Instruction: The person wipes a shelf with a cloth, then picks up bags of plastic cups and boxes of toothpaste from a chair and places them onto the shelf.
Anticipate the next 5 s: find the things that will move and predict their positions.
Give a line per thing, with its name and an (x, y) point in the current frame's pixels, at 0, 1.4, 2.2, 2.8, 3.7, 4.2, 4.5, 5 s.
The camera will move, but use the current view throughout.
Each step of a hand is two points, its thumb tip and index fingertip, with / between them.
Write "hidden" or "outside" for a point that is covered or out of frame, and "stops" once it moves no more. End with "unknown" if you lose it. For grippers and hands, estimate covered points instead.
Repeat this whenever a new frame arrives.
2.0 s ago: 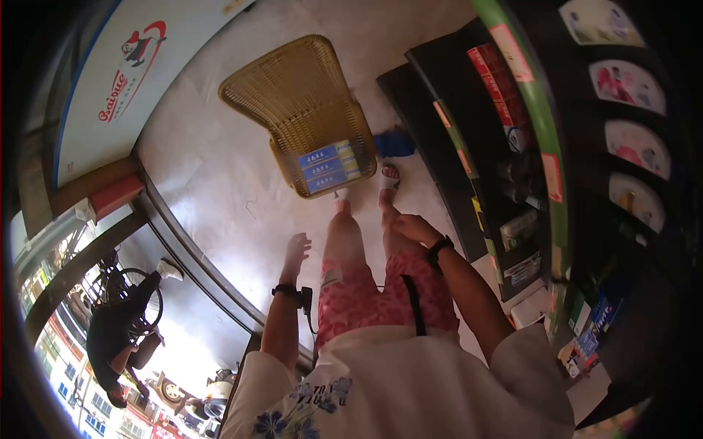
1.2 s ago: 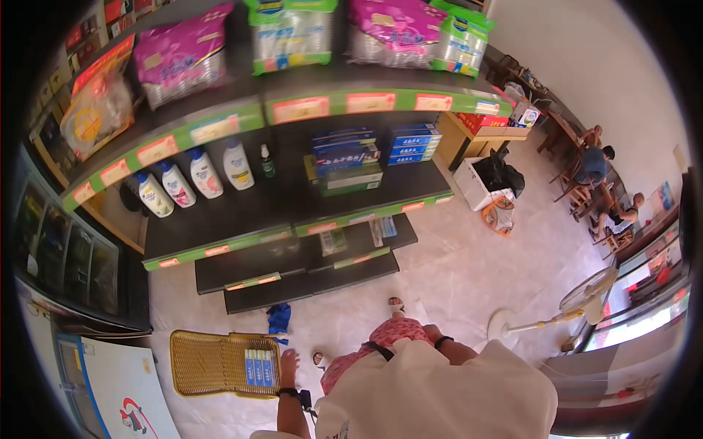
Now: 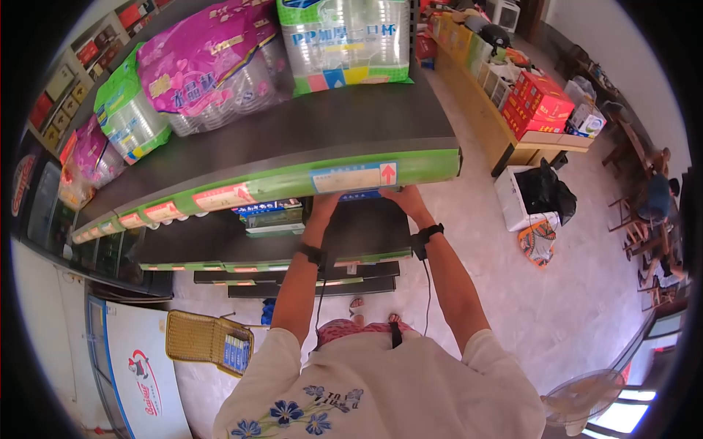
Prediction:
stack of three blue toothpaste boxes: (359, 195) (366, 279) (270, 382) (235, 363) (233, 353) stops
left hand: (345, 187)/(338, 175) (330, 281)/(320, 276) (255, 396)/(259, 397) (224, 371)/(229, 373) (224, 360)/(224, 361) (221, 359)/(222, 359) (221, 370)/(228, 370) (249, 385)/(252, 387)
right hand: (381, 191)/(388, 172) (405, 262)/(397, 259) (261, 377)/(267, 374) (222, 355)/(228, 354) (226, 345)/(226, 339) (223, 346)/(227, 343) (225, 330)/(230, 328) (266, 347)/(274, 348)

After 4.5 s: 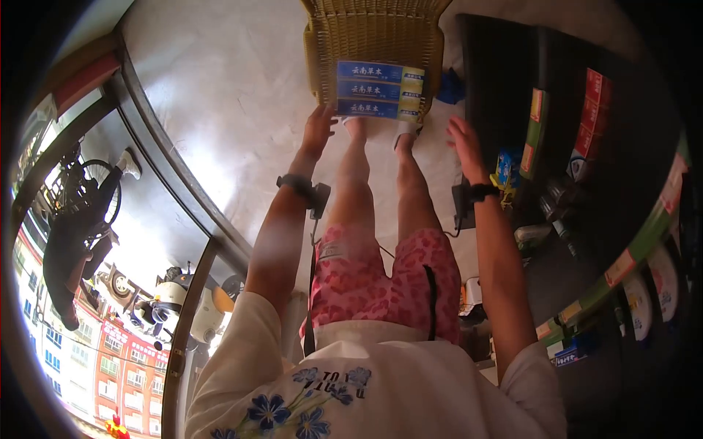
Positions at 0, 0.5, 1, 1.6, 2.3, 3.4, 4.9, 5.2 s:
pale green toothpaste box: (550, 344) (550, 344) (550, 344) (551, 346) (550, 354) (487, 320) (380, 73) (382, 76)
left hand: (332, 104)/(335, 103) (329, 169)/(325, 168) (505, 265)/(514, 260) (554, 357)/(568, 349) (548, 362)/(566, 357) (471, 338)/(478, 323) (347, 76)/(341, 67) (338, 107)/(337, 102)
right hand: (451, 122)/(449, 117) (450, 288)/(446, 283) (492, 331)/(498, 325) (537, 362)/(537, 357) (540, 372)/(540, 365) (486, 337)/(498, 328) (407, 90)/(421, 78) (423, 112)/(446, 94)

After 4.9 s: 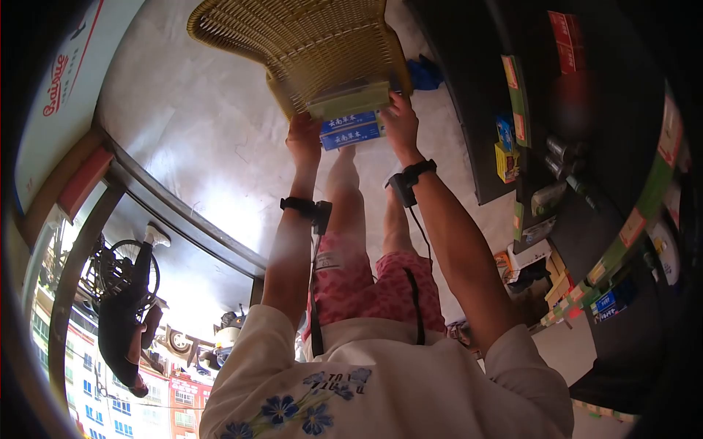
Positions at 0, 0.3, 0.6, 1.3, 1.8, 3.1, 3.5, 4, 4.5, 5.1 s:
dark green toothpaste box: (593, 294) (593, 294) (593, 294) (593, 294) (593, 294) (590, 306) (589, 311) (581, 321) (563, 332) (463, 317)
left hand: (318, 118)/(310, 111) (324, 145)/(321, 139) (306, 185)/(308, 180) (531, 262)/(534, 255) (591, 320)/(600, 312) (591, 309)/(606, 298) (589, 315)/(604, 305) (573, 331)/(591, 323) (547, 346)/(565, 341) (433, 339)/(427, 330)
right hand: (379, 108)/(388, 90) (397, 131)/(414, 104) (441, 248)/(440, 245) (526, 275)/(528, 268) (571, 333)/(577, 324) (582, 318)/(586, 317) (580, 324)/(586, 318) (572, 330)/(583, 322) (560, 338)/(578, 329) (482, 324)/(508, 304)

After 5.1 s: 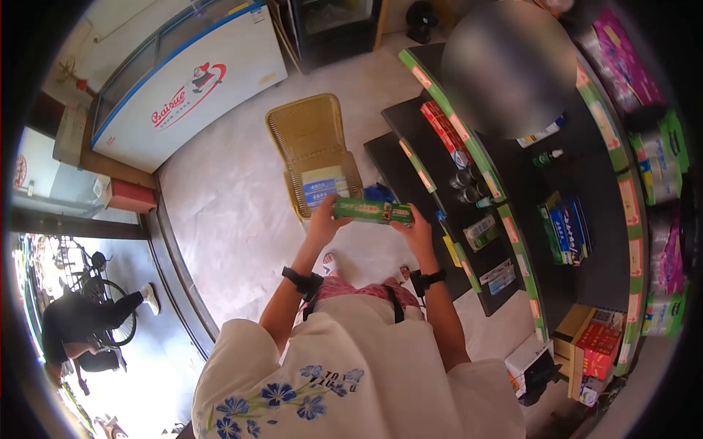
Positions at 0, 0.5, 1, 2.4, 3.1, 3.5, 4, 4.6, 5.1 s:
dark green toothpaste box: (372, 212) (339, 197) (328, 187) stops
left hand: (350, 219)/(339, 195) (325, 198)/(307, 190) (307, 186)/(306, 182) (311, 187)/(302, 181) (292, 218)/(291, 221) (368, 190)/(370, 188) (536, 253)/(542, 249) (569, 228)/(575, 209) (568, 227)/(569, 217)
right hand: (394, 223)/(407, 205) (363, 189)/(369, 184) (344, 176)/(343, 176) (335, 174)/(342, 166) (433, 235)/(433, 234) (496, 280)/(497, 278) (554, 294)/(556, 290) (574, 261)/(588, 262) (571, 253)/(576, 253)

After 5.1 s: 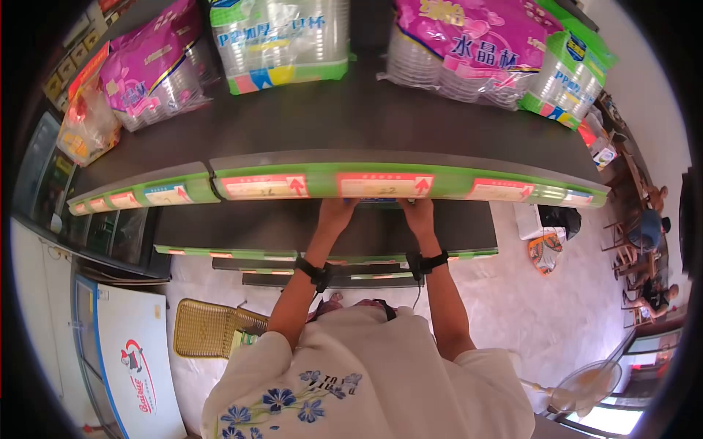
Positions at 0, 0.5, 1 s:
left hand: (359, 194)/(352, 183) (360, 198)/(342, 179) (356, 219)/(333, 198)
right hand: (398, 196)/(405, 185) (400, 197)/(415, 180) (397, 215)/(416, 192)

